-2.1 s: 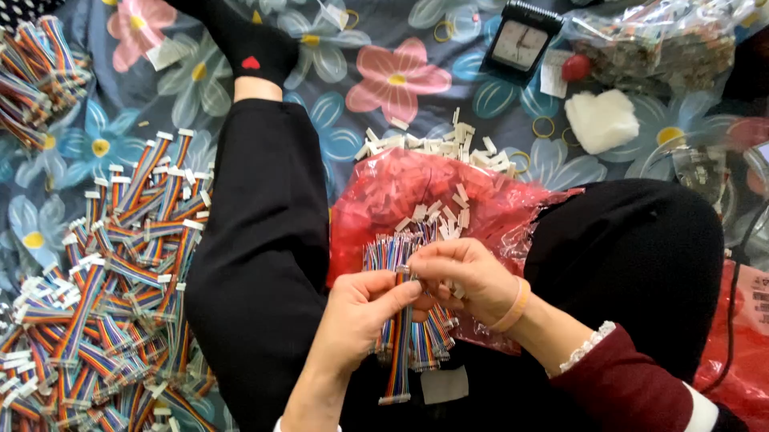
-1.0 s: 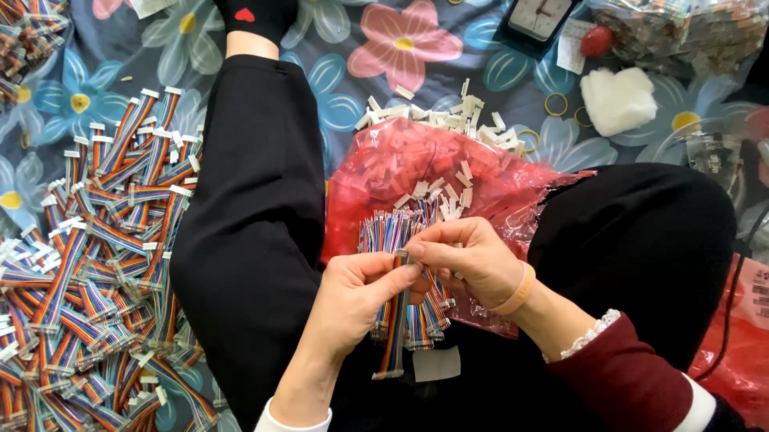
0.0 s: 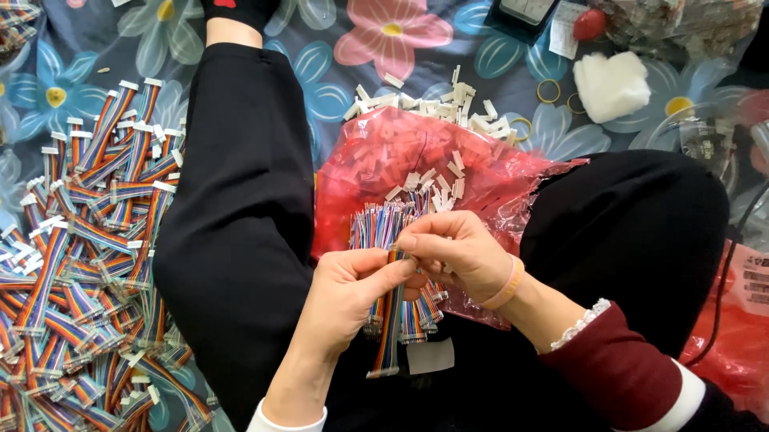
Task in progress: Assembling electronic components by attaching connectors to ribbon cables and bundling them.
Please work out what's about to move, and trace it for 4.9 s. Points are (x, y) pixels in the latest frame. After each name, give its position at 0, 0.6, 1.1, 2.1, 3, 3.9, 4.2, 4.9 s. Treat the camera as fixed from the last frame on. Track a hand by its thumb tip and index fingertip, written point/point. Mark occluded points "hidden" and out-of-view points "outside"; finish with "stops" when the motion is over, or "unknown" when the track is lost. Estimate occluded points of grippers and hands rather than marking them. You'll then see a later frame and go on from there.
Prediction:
rainbow ribbon cable: (390, 312) (393, 319) (378, 295) (371, 306) (345, 315) (335, 311) (335, 312) (337, 304)
handful of white plastic connectors: hidden hidden (441, 240) (448, 275) (454, 271) (439, 246) stops
left hand: (413, 262)/(419, 264) (419, 269)/(429, 277) (406, 254)/(416, 264) (402, 274)/(414, 277) (397, 284)/(400, 291) (392, 283)/(395, 288) (391, 285)/(391, 290) (396, 272)/(402, 285)
right hand: (404, 243)/(401, 246) (399, 249)/(397, 259) (433, 203)/(406, 197) (409, 261)/(395, 256) (418, 262)/(404, 249) (407, 263)/(396, 250) (408, 268)/(397, 253) (404, 256)/(400, 245)

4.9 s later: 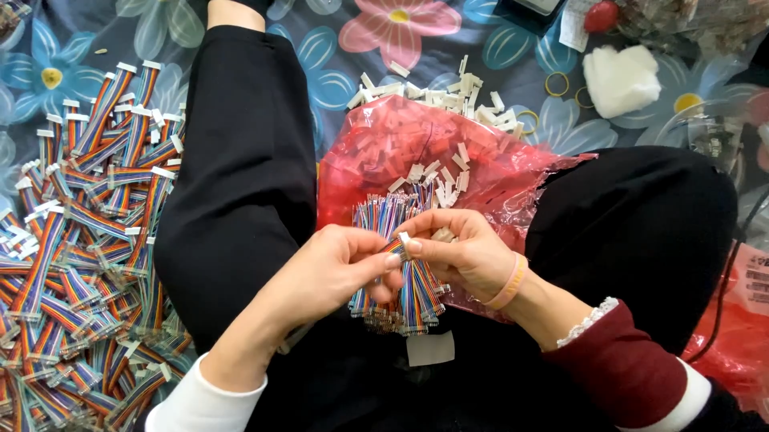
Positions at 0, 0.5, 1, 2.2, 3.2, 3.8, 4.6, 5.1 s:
rainbow ribbon cable: (340, 294) (334, 280) (339, 268) (271, 235) hidden hidden hidden hidden
rainbow ribbon cable: hidden hidden hidden hidden hidden (356, 255) (286, 209) (379, 190)
small white plastic connector: (405, 240) (400, 250) (406, 240) (333, 205) hidden hidden hidden hidden
handful of white plastic connectors: (443, 236) (437, 245) (443, 235) (450, 227) (482, 213) (459, 232) hidden hidden
left hand: (401, 263)/(407, 276) (388, 268)/(394, 284) (387, 255)/(386, 266) (316, 234)/(345, 234) (376, 279)/(365, 282) (333, 274)/(348, 269) (236, 256)/(250, 246) (362, 257)/(361, 243)
right hand: (409, 248)/(404, 236) (397, 255)/(394, 244) (408, 243)/(404, 232) (413, 228)/(407, 230) (470, 161)/(452, 164) (433, 196)/(416, 201) (390, 254)/(383, 234) (392, 268)/(382, 277)

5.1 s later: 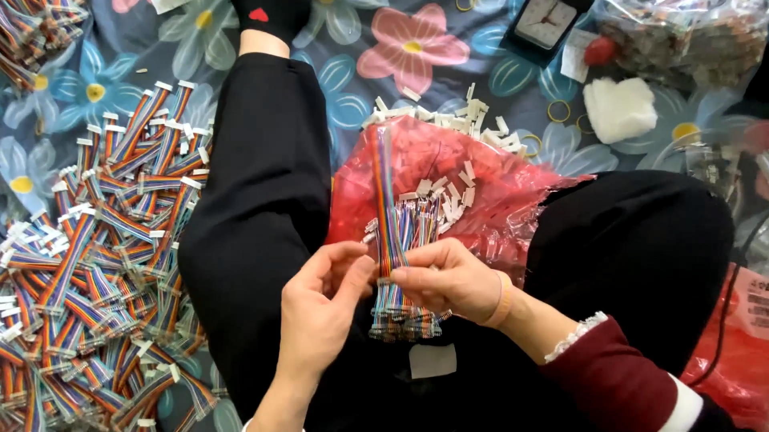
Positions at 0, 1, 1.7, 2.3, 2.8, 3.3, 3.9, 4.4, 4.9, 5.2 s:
rainbow ribbon cable: (387, 204) (344, 253) (397, 304) (407, 314) (403, 299) (386, 292) (379, 309) (379, 319) (358, 313) (352, 309)
small white plastic connector: hidden hidden hidden hidden hidden (420, 244) (416, 260) (411, 278) (422, 259) (422, 259)
handful of white plastic connectors: hidden hidden hidden hidden hidden (447, 267) (456, 280) (464, 279) (473, 277) (471, 277)
left hand: (369, 265)/(368, 252) (314, 203)/(327, 194) (423, 265)/(420, 273) (426, 268)/(433, 279) (424, 253)/(430, 258) (413, 262)/(425, 273) (407, 288)/(417, 297) (409, 303)/(422, 309) (415, 293)/(418, 299) (407, 286)/(411, 294)
right hand: (396, 277)/(386, 285) (390, 317)/(392, 324) (415, 239)/(405, 245) (408, 249)/(400, 252) (418, 233)/(412, 241) (422, 238)/(410, 225) (415, 258)/(412, 250) (424, 283)/(401, 277) (430, 266)/(416, 256) (431, 264)/(418, 253)

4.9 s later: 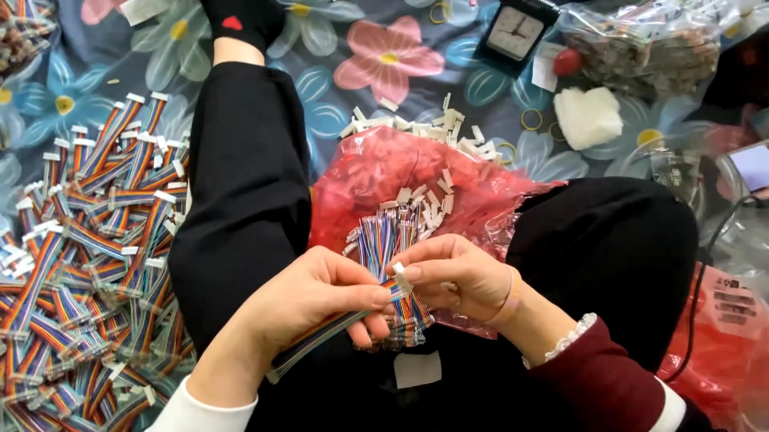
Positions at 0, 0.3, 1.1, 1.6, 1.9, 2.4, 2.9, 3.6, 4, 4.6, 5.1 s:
rainbow ribbon cable: (334, 326) (331, 323) (325, 325) (323, 328) (323, 329) (323, 321) (325, 304) (323, 299) (260, 285) (145, 259) (145, 259)
rainbow ribbon cable: hidden hidden hidden hidden hidden hidden hidden hidden hidden (303, 245) (370, 231)
small white plastic connector: (399, 269) (400, 269) (399, 272) (393, 274) (391, 273) (391, 276) (388, 275) (389, 265) (309, 247) (167, 214) (167, 214)
handful of white plastic connectors: (449, 286) (447, 286) (444, 285) (432, 273) (425, 266) (423, 270) hidden hidden (441, 240) (437, 257) hidden
left hand: (390, 304)/(395, 310) (383, 297)/(387, 305) (381, 295)/(386, 300) (379, 297)/(382, 302) (376, 293)/(380, 300) (369, 293)/(370, 301) (369, 289)/(374, 301) (374, 277)/(376, 287) (187, 240)/(168, 213) (266, 255)/(264, 259) (348, 278)/(363, 256)
right hand: (406, 276)/(393, 266) (407, 274)/(394, 263) (403, 274)/(391, 264) (391, 280)/(379, 269) (392, 278)/(386, 268) (388, 281)/(387, 276) (384, 280)/(384, 273) (389, 269)/(386, 264) (445, 200)/(415, 210) (409, 227)/(401, 238) (397, 263)/(372, 280)

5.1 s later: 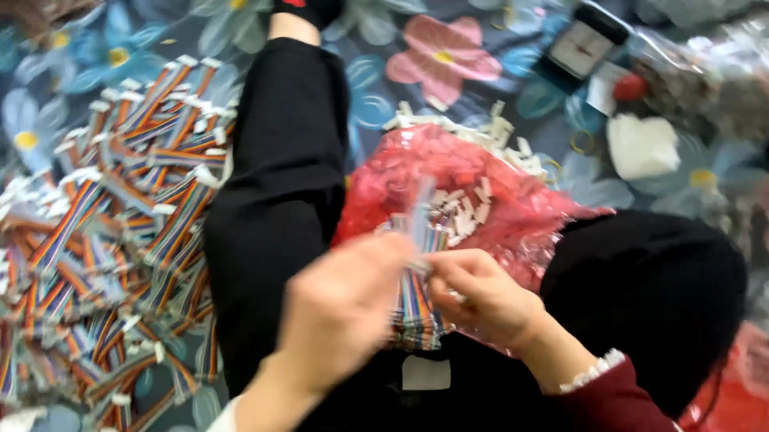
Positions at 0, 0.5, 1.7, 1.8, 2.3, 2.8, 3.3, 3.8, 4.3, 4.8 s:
rainbow ribbon cable: (418, 228) (419, 219) (386, 269) (390, 307) (404, 335) (400, 316) (393, 322) (358, 313) (366, 326) (365, 332)
small white plastic connector: hidden hidden hidden hidden hidden hidden hidden (436, 251) (420, 270) (415, 282)
left hand: (394, 272)/(412, 252) (413, 276)/(425, 268) (369, 206)/(387, 202) (405, 238)/(414, 242) (442, 286)/(442, 293) (434, 271)/(443, 277) (432, 273)/(437, 275) (397, 266)/(402, 266) (412, 288)/(419, 284) (421, 310)/(428, 316)
right hand: (438, 265)/(407, 278) (417, 289)/(421, 301) (404, 336)/(419, 343) (417, 292)/(430, 317) (419, 262)/(413, 268) (442, 235)/(421, 248) (434, 249)/(422, 259) (436, 259)/(415, 239) (423, 274)/(414, 267) (426, 293)/(406, 279)

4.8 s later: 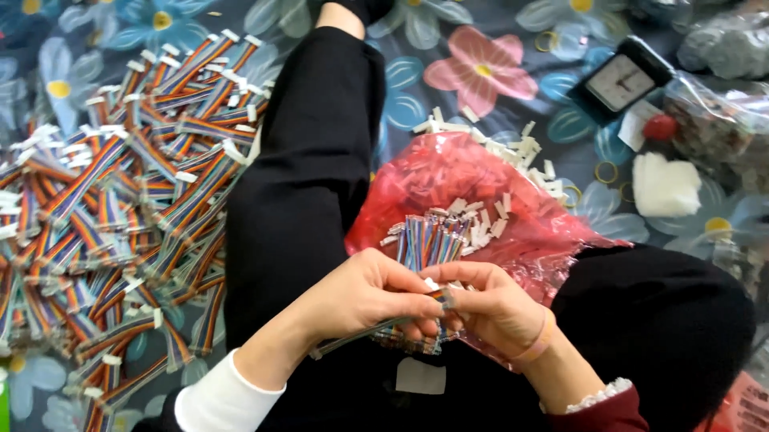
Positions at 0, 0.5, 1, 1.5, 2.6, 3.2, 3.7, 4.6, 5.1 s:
rainbow ribbon cable: (379, 326) (357, 326) (361, 321) (356, 317) (355, 313) (348, 317) stops
handful of white plastic connectors: (457, 288) (463, 308) hidden hidden hidden hidden (462, 290) stops
left hand: (441, 312)/(446, 319) (422, 309)/(424, 311) (426, 315)/(424, 317) (420, 311)/(418, 312) (418, 311)/(417, 313) (414, 314)/(405, 323) (415, 311)/(416, 315) stops

